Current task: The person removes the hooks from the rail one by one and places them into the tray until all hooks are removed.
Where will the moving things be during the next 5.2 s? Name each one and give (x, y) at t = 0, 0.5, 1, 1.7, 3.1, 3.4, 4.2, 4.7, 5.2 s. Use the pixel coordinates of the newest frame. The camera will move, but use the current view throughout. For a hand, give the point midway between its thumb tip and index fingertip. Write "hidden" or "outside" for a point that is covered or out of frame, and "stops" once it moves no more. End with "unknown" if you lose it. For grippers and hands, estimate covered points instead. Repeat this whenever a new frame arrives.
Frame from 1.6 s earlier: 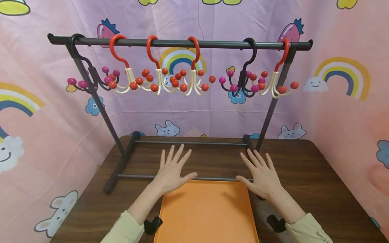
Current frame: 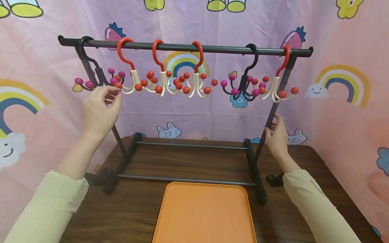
black hook with magenta balls: (100, 76) (100, 76) (102, 76) (99, 67) (120, 103) (130, 111) (175, 145) (201, 163) (220, 179)
left hand: (113, 91) (77, 56) (80, 51) (79, 36) (100, 74) (114, 87) (165, 130) (192, 152) (213, 170)

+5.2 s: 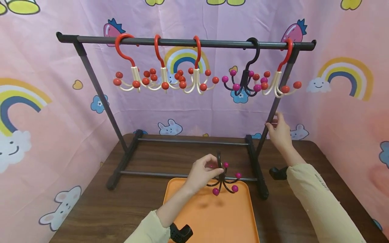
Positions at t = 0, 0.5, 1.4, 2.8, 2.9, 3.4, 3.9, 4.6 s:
black hook with magenta balls: (222, 176) (231, 187) (237, 190) stops
left hand: (215, 168) (225, 179) (231, 188) (133, 81) (127, 73) (111, 56) (116, 53) (120, 47)

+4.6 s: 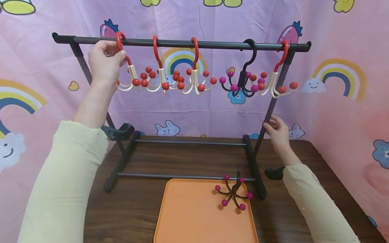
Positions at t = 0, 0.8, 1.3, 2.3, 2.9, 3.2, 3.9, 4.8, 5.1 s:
red and cream hook: (132, 72) (123, 83) (136, 107) (182, 152) (200, 174) (205, 181) (211, 190) stops
left hand: (118, 48) (104, 55) (119, 82) (171, 139) (191, 163) (197, 171) (205, 187) (185, 160) (171, 142)

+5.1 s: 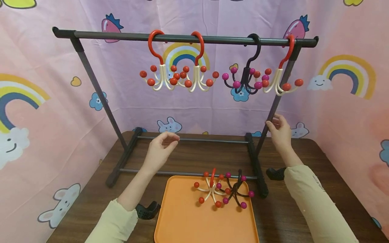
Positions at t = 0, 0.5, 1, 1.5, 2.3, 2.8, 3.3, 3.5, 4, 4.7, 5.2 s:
red and cream hook: (163, 71) (163, 71) (163, 71) (163, 70) (148, 61) (143, 70) (152, 98) (154, 106) (163, 131) (183, 160) (189, 176)
left hand: (172, 139) (155, 101) (141, 62) (147, 45) (131, 27) (126, 35) (136, 70) (139, 82) (151, 111) (175, 147) (182, 165)

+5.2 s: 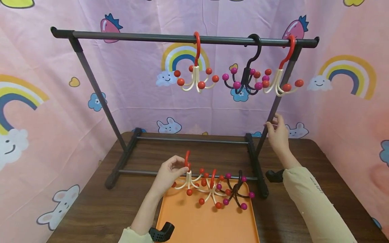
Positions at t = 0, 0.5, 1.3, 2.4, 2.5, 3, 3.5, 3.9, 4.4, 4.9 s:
red and cream hook: (189, 178) (191, 187) stops
red and cream hook: (196, 72) (196, 72) (196, 72) (197, 72) (197, 72) (199, 72) (201, 68) (194, 73) (200, 108) (212, 143)
left hand: (182, 166) (184, 178) (177, 142) (189, 52) (192, 52) (200, 49) (195, 45) (188, 50) (193, 88) (208, 127)

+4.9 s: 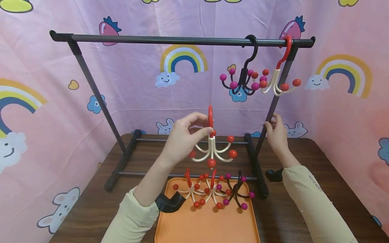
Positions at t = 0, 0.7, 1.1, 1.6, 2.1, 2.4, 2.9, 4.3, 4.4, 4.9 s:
red and cream hook: (211, 143) (232, 189) (234, 204) (237, 213) (238, 217) stops
left hand: (207, 127) (229, 176) (230, 194) (233, 203) (234, 215) (233, 209) (222, 150) (249, 59) (246, 58) (237, 48)

